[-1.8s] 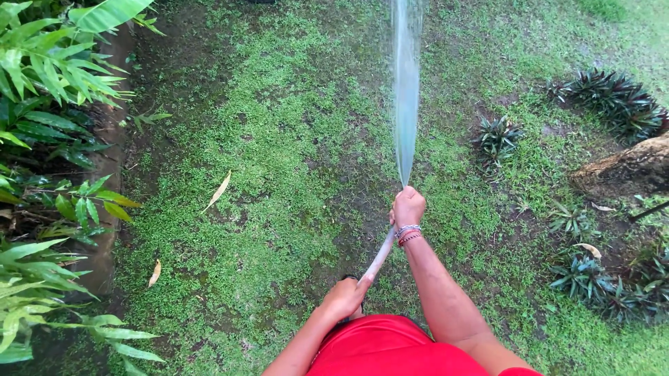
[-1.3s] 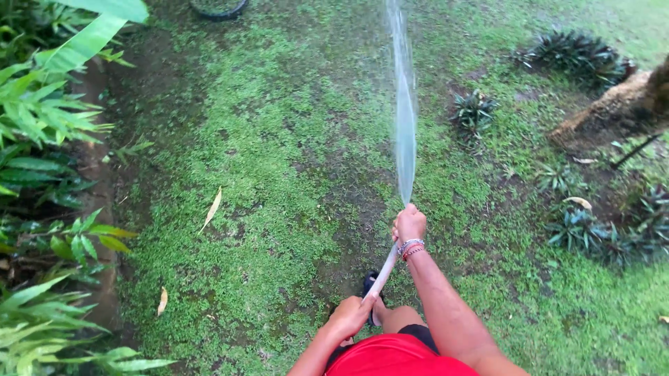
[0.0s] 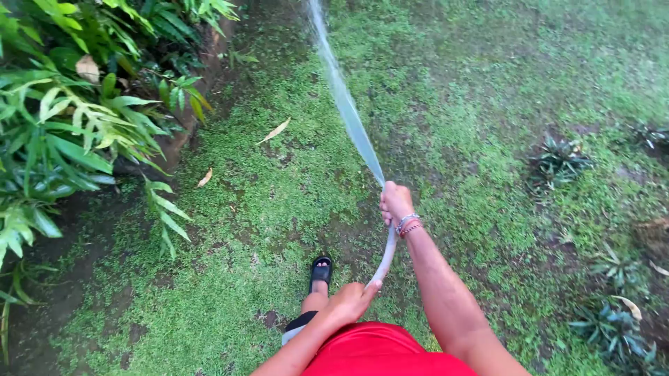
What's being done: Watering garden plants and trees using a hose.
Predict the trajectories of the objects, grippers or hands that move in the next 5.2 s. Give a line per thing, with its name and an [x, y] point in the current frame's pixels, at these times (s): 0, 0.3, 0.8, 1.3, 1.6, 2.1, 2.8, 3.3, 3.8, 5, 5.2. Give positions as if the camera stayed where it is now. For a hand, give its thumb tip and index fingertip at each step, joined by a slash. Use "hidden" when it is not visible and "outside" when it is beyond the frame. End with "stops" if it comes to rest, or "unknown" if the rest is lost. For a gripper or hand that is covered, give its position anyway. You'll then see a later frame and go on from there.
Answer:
white garden hose: [388, 257] [352, 219] [303, 163] [303, 171] [313, 188] [344, 250] [328, 359] outside outside outside outside
left hand: [376, 284]/[361, 310] [342, 245]/[330, 272] [297, 191]/[294, 215] [300, 198]/[295, 223] [312, 213]/[303, 243] [337, 280]/[328, 312] outside outside outside outside outside
right hand: [390, 186]/[385, 199] [358, 151]/[351, 162] [317, 93]/[309, 101] [302, 105]/[295, 115] [295, 128]/[293, 139] [336, 176]/[330, 190] [299, 265]/[298, 286] [247, 351]/[243, 372] outside outside outside

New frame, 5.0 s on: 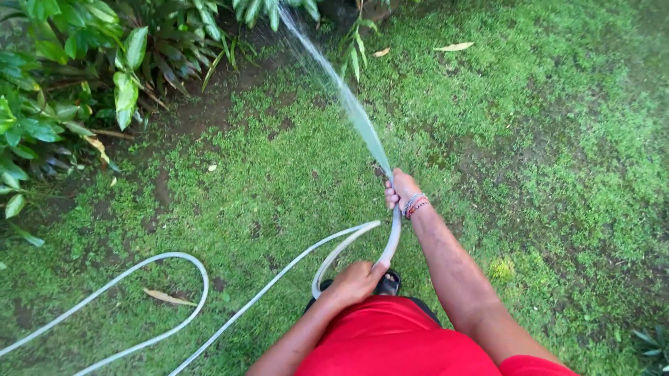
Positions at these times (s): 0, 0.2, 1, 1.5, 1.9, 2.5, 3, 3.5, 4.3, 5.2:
white garden hose: [393, 240] [372, 244] [394, 308] outside outside outside outside outside outside outside
left hand: [382, 266]/[373, 284] [355, 267]/[347, 287] [367, 321]/[340, 322] outside outside outside outside outside outside outside
right hand: [398, 169]/[389, 183] [397, 175]/[385, 188] [458, 274]/[450, 273] outside outside outside outside outside outside outside

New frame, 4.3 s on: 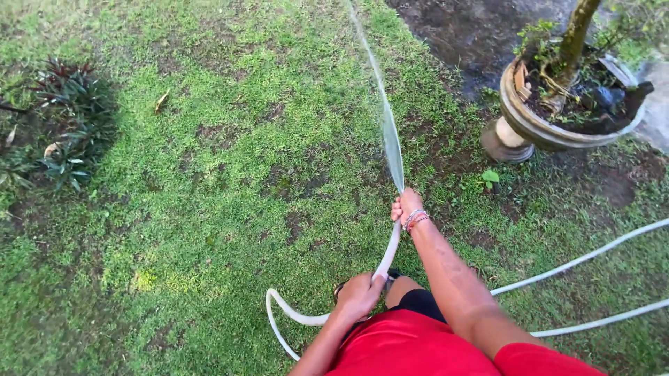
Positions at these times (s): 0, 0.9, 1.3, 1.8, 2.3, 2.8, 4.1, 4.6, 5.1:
white garden hose: [391, 251] [448, 270] [471, 303] [490, 333] [510, 340] [535, 354] outside [546, 374] [497, 329]
left hand: [381, 278]/[374, 292] [441, 304]/[428, 317] [478, 350]/[458, 356] outside outside outside outside outside outside
right hand: [407, 192]/[400, 196] [472, 193]/[464, 202] [485, 224]/[476, 234] [499, 249]/[492, 259] [536, 265]/[525, 272] [581, 295]/[562, 297] [609, 308]/[597, 314] [542, 292]/[537, 303] [488, 244]/[482, 257]

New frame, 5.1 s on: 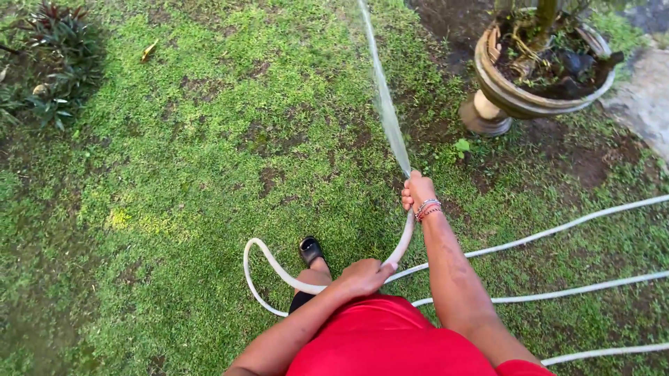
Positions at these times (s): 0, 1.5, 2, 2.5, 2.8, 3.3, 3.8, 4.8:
white garden hose: [405, 241] [326, 56] outside outside outside outside outside outside
left hand: [392, 270]/[379, 281] [313, 67]/[312, 88] outside/[320, 4] outside outside outside outside outside
right hand: [415, 174]/[408, 185] [345, 0]/[335, 10] outside outside outside outside outside outside

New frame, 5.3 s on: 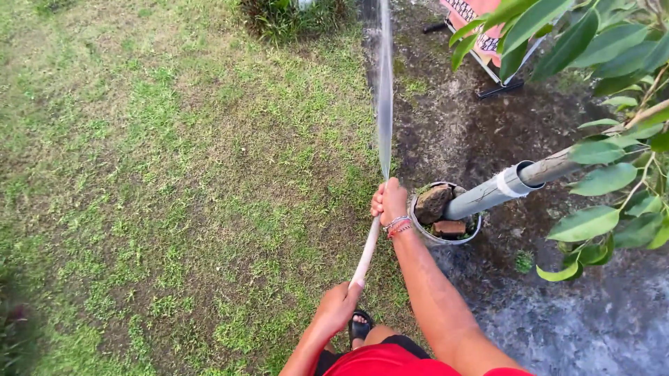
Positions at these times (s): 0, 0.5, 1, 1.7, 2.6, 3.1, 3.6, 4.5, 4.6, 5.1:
white garden hose: [369, 250] [358, 246] [350, 258] [352, 264] [361, 273] [358, 260] [376, 251] [337, 134] [327, 121] [309, 74]
left hand: [359, 284]/[356, 303] [346, 280]/[341, 299] [337, 289]/[332, 308] [338, 297]/[332, 317] [350, 303]/[344, 322] [350, 294]/[346, 315] [371, 289]/[367, 310] [330, 161]/[326, 180] [320, 150]/[319, 167] [311, 102]/[314, 117]
right hand: [388, 183]/[383, 188] [387, 181]/[378, 187] [380, 201]/[371, 205] [382, 209]/[373, 212] [386, 219]/[378, 222] [385, 195]/[379, 200] [394, 173]/[389, 182] [351, 77]/[346, 84] [341, 65]/[337, 71] [318, 20]/[313, 23]

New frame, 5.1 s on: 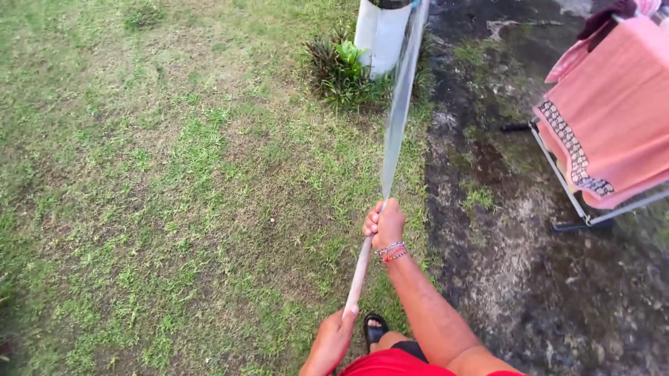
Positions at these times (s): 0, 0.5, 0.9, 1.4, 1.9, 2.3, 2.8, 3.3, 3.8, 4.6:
white garden hose: [360, 273] [370, 284] [367, 347] outside outside outside outside outside outside outside
left hand: [352, 312]/[352, 331] [359, 323]/[359, 341] outside outside outside outside outside outside outside outside
right hand: [388, 201]/[380, 208] [398, 215]/[392, 223] [402, 271]/[393, 280] [431, 328]/[425, 346] outside outside outside outside outside outside

